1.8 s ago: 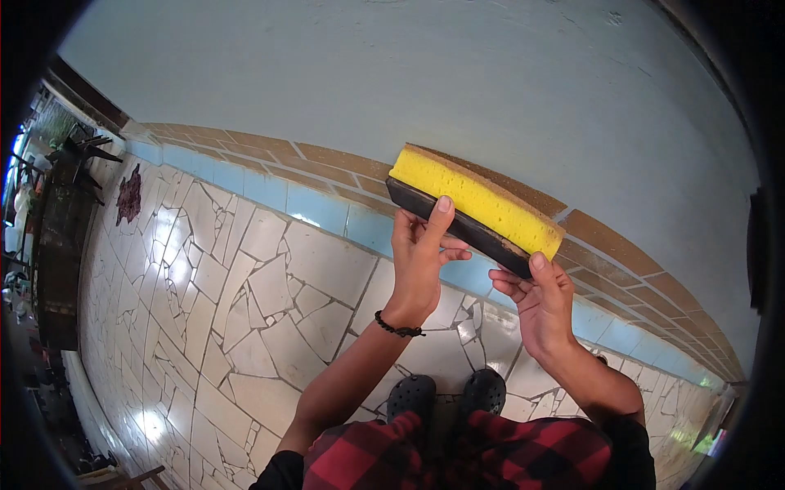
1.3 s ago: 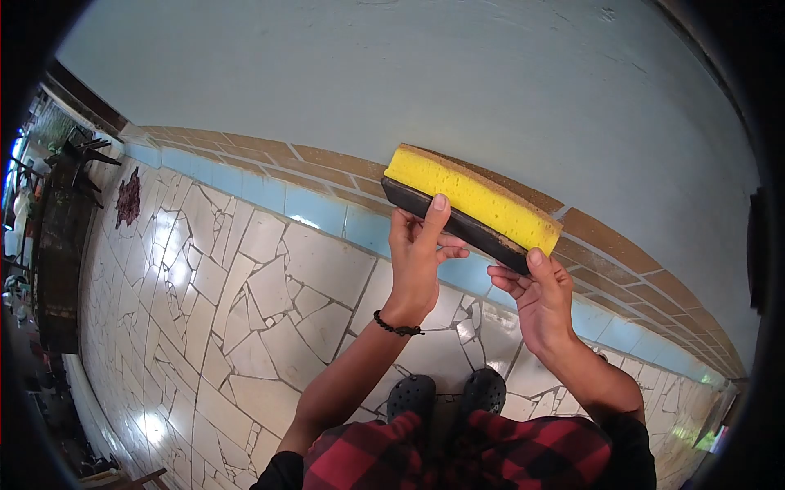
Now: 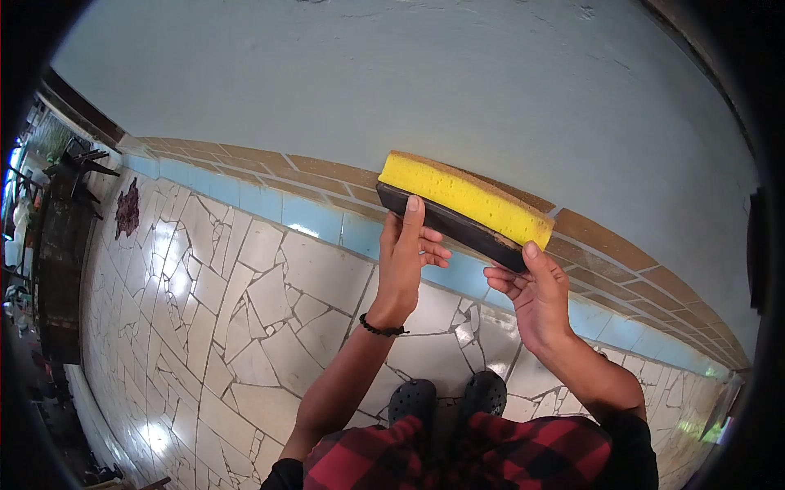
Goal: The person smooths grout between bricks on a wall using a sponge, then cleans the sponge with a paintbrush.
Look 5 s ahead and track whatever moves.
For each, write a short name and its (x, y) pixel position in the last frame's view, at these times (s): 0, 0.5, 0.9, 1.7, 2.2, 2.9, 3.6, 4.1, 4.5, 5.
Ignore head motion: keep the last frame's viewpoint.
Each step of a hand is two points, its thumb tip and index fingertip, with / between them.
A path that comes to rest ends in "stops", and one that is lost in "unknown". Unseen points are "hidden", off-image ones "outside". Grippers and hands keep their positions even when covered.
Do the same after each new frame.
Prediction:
left hand: (410, 194)/(423, 215) (413, 194)/(424, 225) (415, 194)/(421, 234) (413, 195)/(417, 232) (416, 190)/(419, 221) (417, 189)/(419, 196) (423, 184)/(423, 190) (456, 220)/(422, 194) stops
right hand: (528, 242)/(520, 265) (531, 238)/(522, 258) (535, 233)/(523, 253) (538, 226)/(526, 249) (538, 225)/(527, 246) (535, 225)/(521, 243) (537, 222)/(513, 232) (536, 226)/(524, 246) (533, 230)/(533, 260) (530, 230)/(542, 265)

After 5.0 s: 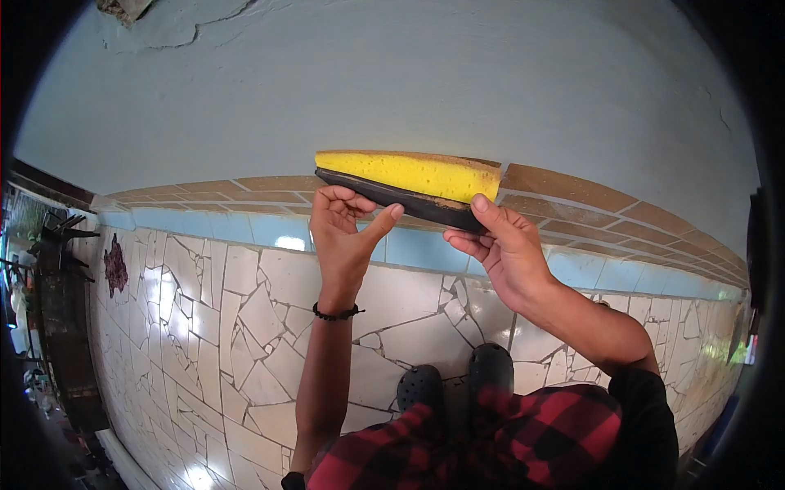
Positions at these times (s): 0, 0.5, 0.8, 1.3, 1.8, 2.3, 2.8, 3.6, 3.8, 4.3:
yellow sponge float with black backing: (408, 183) (408, 181) (409, 179) (410, 177) (410, 175) (410, 168) stops
left hand: (396, 208)/(355, 191) (397, 209)/(355, 192) (399, 206)/(356, 192) (412, 210)/(359, 193) (429, 200)/(362, 194) (431, 184)/(366, 187) (431, 187)/(369, 191) (430, 179)/(369, 187) (424, 187)/(370, 189) (410, 184)/(365, 186)
right hand: (475, 196)/(499, 230) (482, 186)/(496, 222) (485, 184)/(501, 220) (493, 175)/(466, 189) (485, 193)/(505, 218) (477, 182)/(488, 195) (472, 187)/(456, 198) (477, 172)/(493, 204) (476, 173)/(488, 203) (471, 179)/(478, 208)

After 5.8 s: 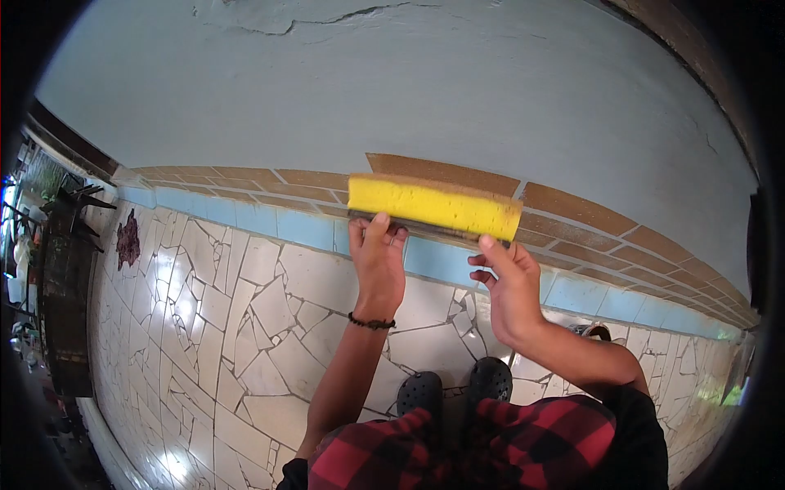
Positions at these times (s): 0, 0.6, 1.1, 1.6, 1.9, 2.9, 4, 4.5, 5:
yellow sponge float with black backing: (434, 207) (414, 272) (370, 270) (366, 287) (374, 285) (543, 231) hidden (602, 371) (590, 343)
left hand: (375, 216)/(374, 211) (373, 294)/(399, 273) (332, 295)/(356, 271) (324, 307)/(350, 282) (332, 305)/(360, 276) (454, 310)/(506, 227) unknown
right hand: (483, 240)/(504, 266) (456, 296)/(481, 307) (434, 349)/(450, 358) (430, 378)/(464, 383) (436, 382)/(472, 389) (576, 347)/(582, 368) (621, 348)/(622, 354) (634, 324)/(644, 326) (623, 343)/(629, 342)

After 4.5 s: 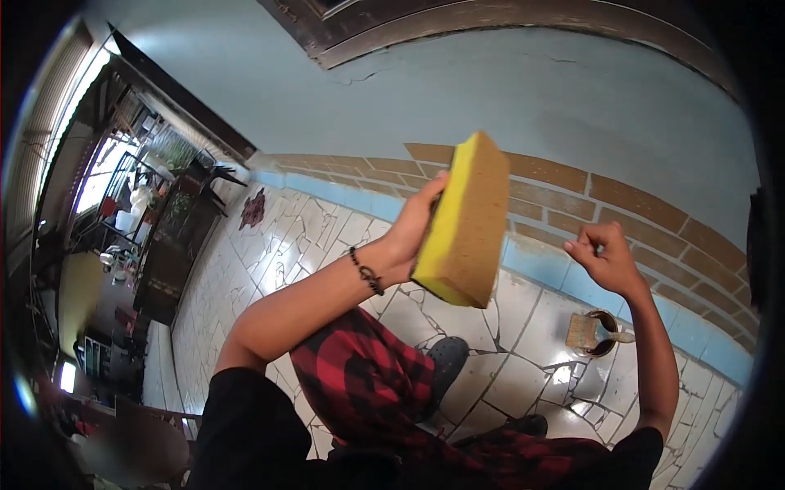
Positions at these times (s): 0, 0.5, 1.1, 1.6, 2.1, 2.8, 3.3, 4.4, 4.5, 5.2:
yellow sponge float with black backing: (466, 223) (502, 240) (519, 296) (510, 303) (511, 299) (516, 303) stops
wide paintbrush: (595, 333) (595, 333) (595, 333) (595, 333) (593, 334) (616, 322) (606, 321) (605, 323) (608, 324) (611, 320)
left hand: (446, 168)/(480, 192) (495, 195)/(521, 223) (521, 262)/(531, 291) (513, 279)/(525, 304) (518, 269)/(528, 295) (520, 276)/(530, 302) stops
right hand: (567, 245)/(591, 258) (593, 297)/(602, 299) (667, 333)/(669, 342) (630, 338)/(612, 344) (623, 331)/(617, 335) (627, 317)/(634, 309) (604, 320)/(610, 316) (603, 325)/(609, 321) (609, 324)/(615, 321) (618, 314)/(625, 308)

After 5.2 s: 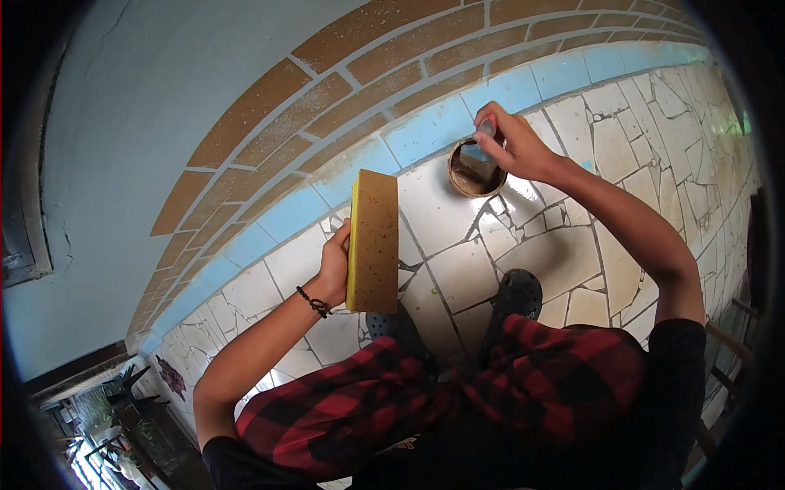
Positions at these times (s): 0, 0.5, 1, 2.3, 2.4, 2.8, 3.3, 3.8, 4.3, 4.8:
yellow sponge float with black backing: (373, 243) (372, 238) (376, 240) (384, 235) (388, 231) (410, 205) (420, 208) (402, 226) (407, 232) (412, 240)
wide paintbrush: (478, 152) (492, 151) (493, 147) (499, 151) (499, 150) (503, 151) (510, 148) (477, 152) (501, 136) (498, 142)
left hand: (347, 219)/(385, 227) (346, 216)/(381, 223) (348, 217)/(386, 225) (356, 211)/(394, 222) (362, 205)/(400, 219) (387, 175)/(423, 195) (404, 179)/(438, 200) (397, 182)/(431, 197) (400, 199)/(436, 218) (405, 206)/(439, 226)
right hand: (479, 137)/(480, 123) (507, 117)/(505, 113) (509, 114)/(505, 112) (534, 109)/(526, 127) (535, 111)/(527, 129) (535, 116)/(532, 138) (549, 121)/(541, 133) (531, 77)/(518, 91) (552, 72)/(535, 81) (551, 75)/(534, 83)

